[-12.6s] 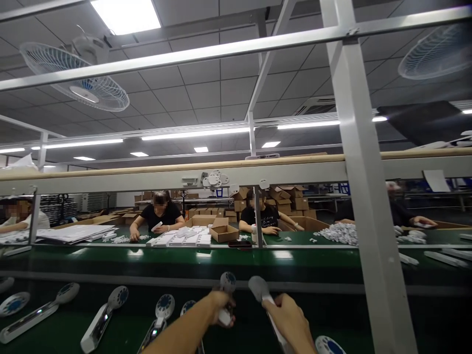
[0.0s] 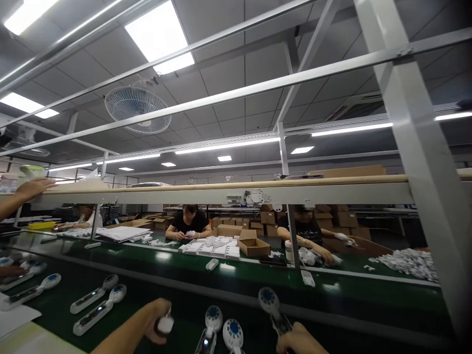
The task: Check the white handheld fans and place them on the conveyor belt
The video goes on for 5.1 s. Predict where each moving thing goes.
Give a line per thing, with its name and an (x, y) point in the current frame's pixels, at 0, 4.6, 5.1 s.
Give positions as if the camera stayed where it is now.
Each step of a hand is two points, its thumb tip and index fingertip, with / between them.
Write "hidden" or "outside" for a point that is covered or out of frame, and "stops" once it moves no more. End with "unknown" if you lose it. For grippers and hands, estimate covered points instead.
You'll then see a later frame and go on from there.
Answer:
white handheld fan: hidden (216, 332) (193, 319)
white handheld fan: hidden outside (238, 339)
left hand: (186, 289)/(185, 289) (224, 325)/(219, 318) unknown
right hand: (275, 326)/(277, 334) (303, 349)/outside outside/(243, 351)

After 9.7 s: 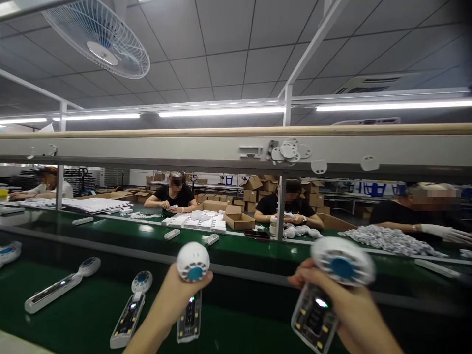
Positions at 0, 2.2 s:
white handheld fan: (327, 293) (264, 282)
white handheld fan: (191, 292) outside
left hand: (212, 271)/(202, 264) outside
right hand: (301, 269)/(299, 269) (253, 273)/(254, 281)

